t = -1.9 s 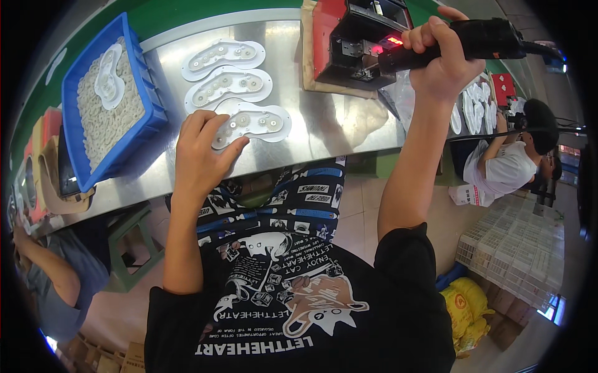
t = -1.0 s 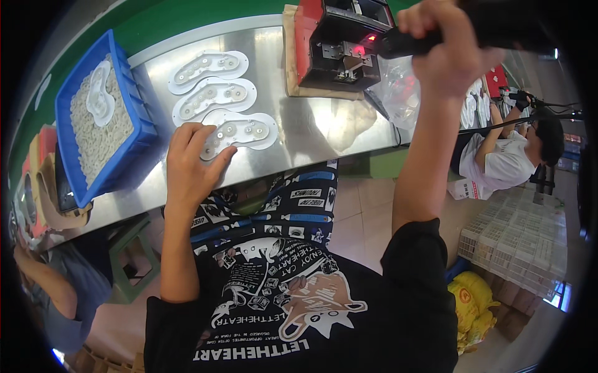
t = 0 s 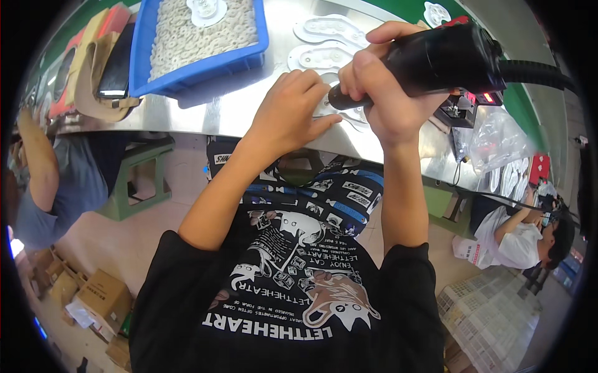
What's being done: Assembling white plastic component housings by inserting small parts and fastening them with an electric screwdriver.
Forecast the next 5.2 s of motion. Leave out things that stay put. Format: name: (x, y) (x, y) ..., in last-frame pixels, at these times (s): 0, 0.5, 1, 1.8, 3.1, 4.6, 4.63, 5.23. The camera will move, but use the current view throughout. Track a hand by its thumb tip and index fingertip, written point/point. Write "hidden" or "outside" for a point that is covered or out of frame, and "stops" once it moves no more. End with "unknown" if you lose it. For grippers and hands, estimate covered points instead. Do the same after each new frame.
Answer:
black electric screwdriver: (425, 63) (404, 68) (405, 71) (462, 186) (473, 193) stops
white curved plastic housing: (338, 106) (338, 106) (338, 106) (362, 27) (338, 103) stops
left hand: (335, 117)/(327, 93) (337, 121)/(326, 99) (338, 120)/(325, 99) (339, 33)/(329, 13) (321, 106)/(323, 82) (306, 120)/(308, 99) (308, 115)/(309, 95) (373, 76)/(375, 55)
right hand: (362, 60)/(375, 32) (361, 56)/(372, 27) (342, 67)/(355, 48) (433, 183)/(443, 160) (426, 265)/(469, 272) unknown

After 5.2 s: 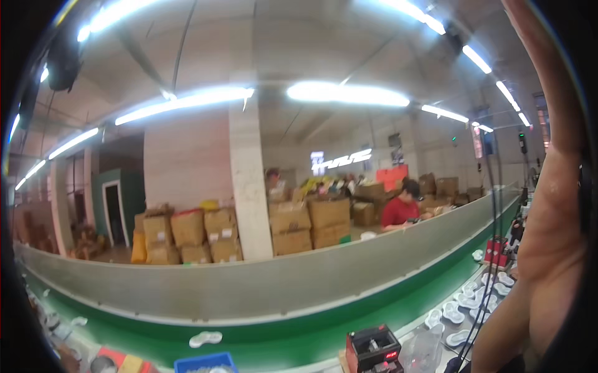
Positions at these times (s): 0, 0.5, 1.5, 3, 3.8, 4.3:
right hand: (422, 237)/(519, 118) (359, 280)/(397, 190) outside outside outside outside

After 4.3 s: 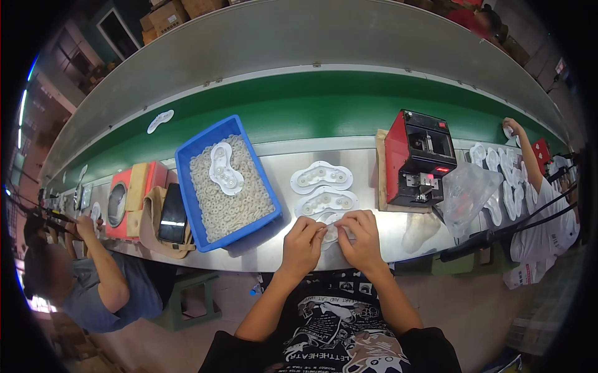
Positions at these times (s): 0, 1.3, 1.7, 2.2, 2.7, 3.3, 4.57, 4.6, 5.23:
black electric screwdriver: (469, 245) (469, 245) (469, 245) (469, 245) (491, 249) (478, 185) (364, 222) (364, 222) (483, 182)
left hand: (324, 230)/(324, 226) (323, 232)/(323, 226) (323, 232)/(323, 227) (321, 232)/(321, 226) (305, 228)/(305, 223) (314, 237)/(312, 232) (336, 245)/(328, 226) stops
right hand: (339, 231)/(340, 226) (335, 231)/(337, 226) (340, 229)/(342, 224) (477, 247)/(492, 249) (473, 243)/(482, 231) (442, 178)/(456, 170) (333, 231)/(343, 214) (331, 233)/(341, 215) (449, 175)/(465, 160)

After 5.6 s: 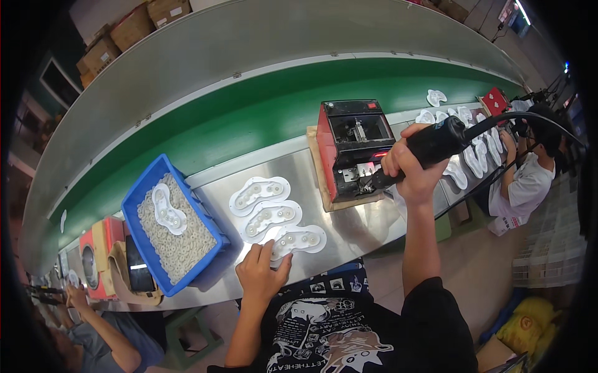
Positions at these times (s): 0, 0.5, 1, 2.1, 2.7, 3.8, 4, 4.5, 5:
black electric screwdriver: (425, 151) (423, 152) (417, 167) (412, 155) (340, 216) (278, 220) (246, 226) (284, 213) (340, 267)
white curved plastic housing: (297, 240) (297, 240) (297, 240) (297, 240) (297, 240) (297, 240) (297, 240) (297, 240) (288, 253)
left hand: (290, 256)/(273, 244) (289, 256)/(273, 244) (289, 256)/(273, 243) (288, 255)/(273, 242) (292, 253)/(274, 242) (289, 254)/(277, 247) (284, 256)/(268, 245) (282, 250)/(265, 243) (258, 253)/(248, 248)
right hand: (396, 145)/(404, 130) (394, 145)/(403, 131) (376, 171)/(389, 157) (374, 162)/(386, 149) (297, 227)/(305, 209) (259, 247)/(257, 225) (241, 249)/(237, 225) (266, 239)/(265, 217) (329, 282)/(330, 266)

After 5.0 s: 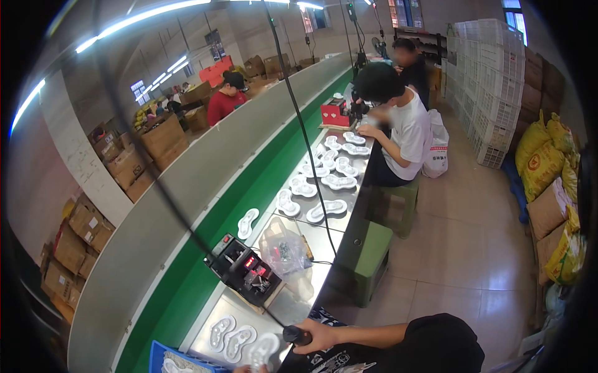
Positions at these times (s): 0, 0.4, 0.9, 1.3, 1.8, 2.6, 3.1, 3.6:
black electric screwdriver: (298, 336) (314, 298) (305, 300) (307, 296) (306, 296) (319, 284) stops
white curved plastic housing: (263, 350) (203, 308) (148, 357) stops
white curved plastic housing: (248, 223) (248, 223) (248, 223) (248, 223) (248, 223) (248, 223) (248, 223) (206, 263)
left hand: (258, 364)/(250, 365) (214, 333)/(200, 330) (223, 362)/(217, 347) (253, 349)/(258, 350) (235, 353)/(239, 354) (202, 258)/(206, 254) (215, 265)/(213, 266) (217, 270)/(210, 273)
right hand: (296, 348)/(290, 339) (305, 316)/(303, 305) (298, 316)/(297, 308) (301, 314)/(298, 304) (300, 314)/(299, 305) (313, 300)/(310, 291) (318, 301)/(315, 290) (321, 302)/(317, 290)

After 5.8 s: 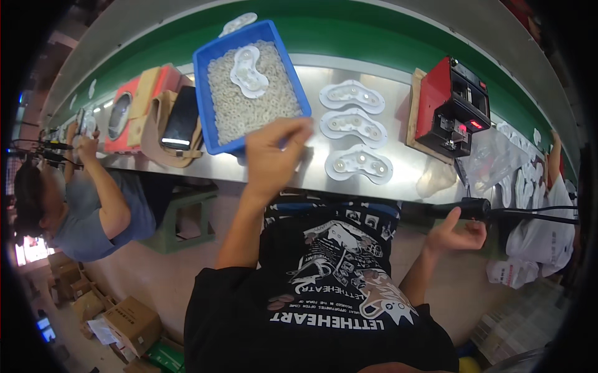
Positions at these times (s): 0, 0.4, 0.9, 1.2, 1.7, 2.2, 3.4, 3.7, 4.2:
black electric screwdriver: (462, 209) (462, 209) (462, 209) (462, 209) (462, 209) (462, 209) (534, 136) (524, 137) (439, 135)
left hand: (302, 127)/(301, 118) (355, 188)/(356, 182) (346, 162)/(348, 155) (344, 168)/(344, 161) (336, 160)/(336, 155) (337, 158)/(338, 154) (352, 179)/(353, 165) (355, 178)/(353, 159) (359, 177)/(358, 156)
right hand: (456, 205)/(477, 213) (358, 194)/(362, 186) (369, 167)/(371, 163) (358, 163)/(360, 160) (346, 159)/(350, 152) (469, 220)/(483, 227) (487, 116)/(498, 113) (474, 124)/(489, 120) (395, 135)/(409, 121)

